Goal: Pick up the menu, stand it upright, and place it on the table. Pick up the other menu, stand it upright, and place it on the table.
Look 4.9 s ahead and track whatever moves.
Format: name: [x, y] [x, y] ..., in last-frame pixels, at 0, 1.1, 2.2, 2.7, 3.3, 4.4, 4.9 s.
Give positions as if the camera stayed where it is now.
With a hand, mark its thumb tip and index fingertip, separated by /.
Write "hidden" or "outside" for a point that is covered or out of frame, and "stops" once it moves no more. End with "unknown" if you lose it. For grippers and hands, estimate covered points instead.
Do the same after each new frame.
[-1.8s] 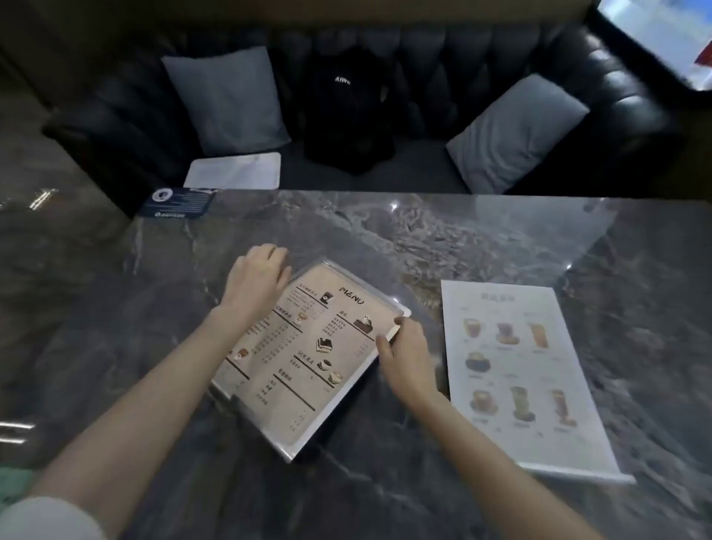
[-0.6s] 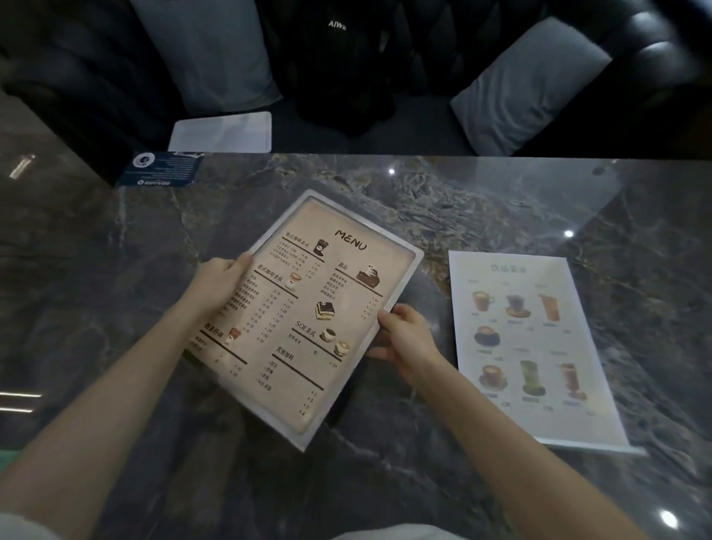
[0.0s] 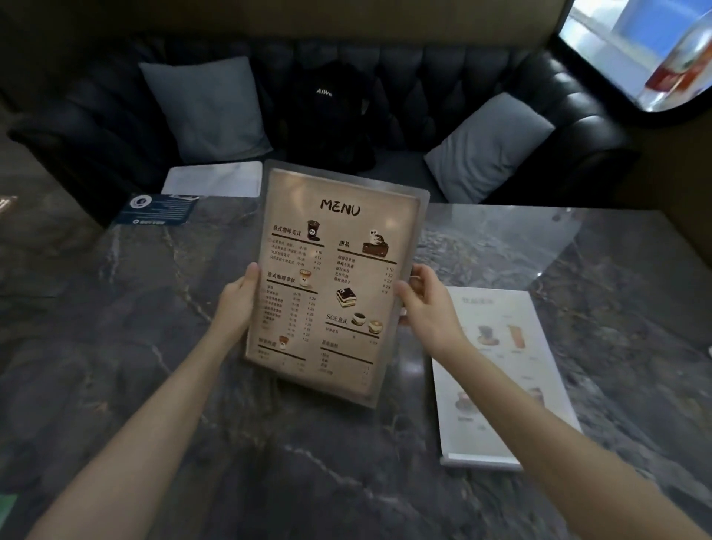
brown metal-framed menu stand: [328, 284] [323, 306] [309, 306] stops
white acrylic drinks menu stand: [498, 373] [498, 373] [509, 376] [506, 373] [529, 353] outside outside
left hand: [257, 261]/[274, 282] [249, 283]/[268, 284] [453, 390]/[431, 357] [458, 405]/[440, 396] [459, 371]/[453, 369] outside outside
right hand: [398, 280]/[395, 266] [393, 325]/[387, 313] [569, 389]/[567, 371] [552, 430]/[560, 410] [557, 433]/[566, 410] outside outside

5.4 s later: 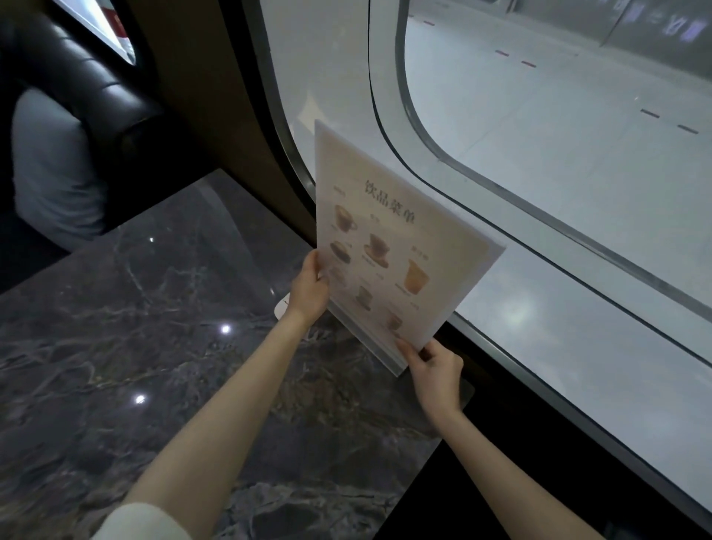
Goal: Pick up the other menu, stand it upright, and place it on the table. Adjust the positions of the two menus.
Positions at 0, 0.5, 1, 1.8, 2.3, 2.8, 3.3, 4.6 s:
brown metal-framed menu stand: outside outside outside outside outside outside outside [14, 388]
white acrylic drinks menu stand: [376, 267] [364, 273] [370, 270] [377, 288] stops
left hand: [331, 269]/[325, 247] [325, 287]/[315, 254] [298, 340]/[296, 333] outside outside outside outside outside
right hand: [400, 339]/[400, 336] [397, 344]/[401, 347] [378, 382]/[383, 389] outside outside outside outside [99, 460]/[84, 422]

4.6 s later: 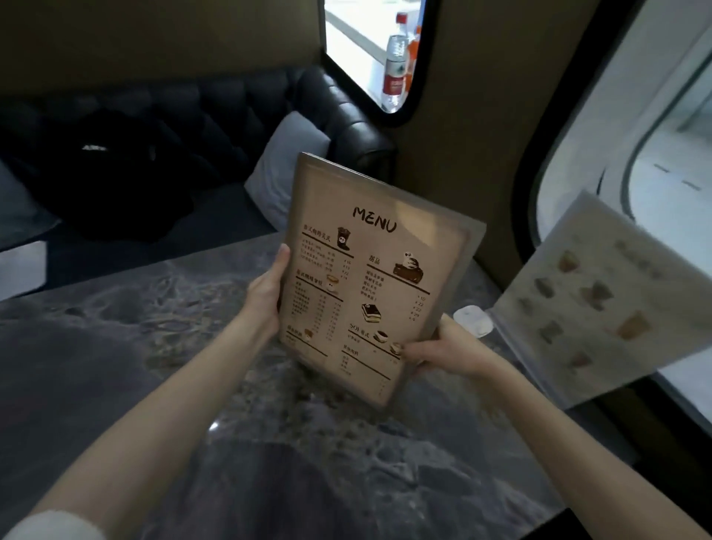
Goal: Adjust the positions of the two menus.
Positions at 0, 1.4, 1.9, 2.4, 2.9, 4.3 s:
brown metal-framed menu stand: [358, 287] [466, 209] [465, 214] [471, 214] [481, 211] [491, 205]
left hand: [291, 247]/[310, 262] [423, 181]/[426, 197] [420, 186]/[423, 199] [434, 220]/[423, 222] [442, 252]/[428, 250] [443, 253]/[448, 253]
right hand: [400, 352]/[393, 325] [470, 265]/[468, 255] [471, 267]/[468, 258] [473, 275]/[469, 269] [539, 143]/[528, 148] [542, 178]/[540, 190]

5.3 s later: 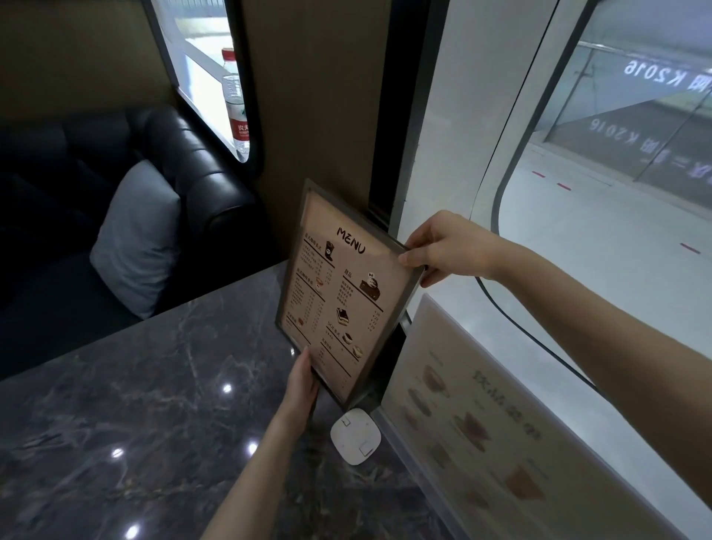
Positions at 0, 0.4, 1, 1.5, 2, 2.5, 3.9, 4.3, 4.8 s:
brown metal-framed menu stand: [338, 296] [338, 299] [340, 313] stops
white acrylic drinks menu stand: [469, 445] [469, 445] [469, 448] [466, 446] [448, 426] [448, 412] [446, 401] stops
left hand: [314, 348]/[332, 342] [330, 362]/[330, 358] [419, 489]/[402, 441] [438, 533]/[412, 469] [427, 525]/[399, 464] [420, 519]/[394, 459] [414, 508]/[395, 453] stops
right hand: [397, 255]/[400, 263] [397, 255]/[400, 267] [488, 327]/[489, 357] [496, 362]/[532, 398] [479, 334]/[489, 349] [482, 318]/[491, 341] [476, 322]/[484, 321] [482, 319]/[488, 323] [480, 313]/[480, 299]

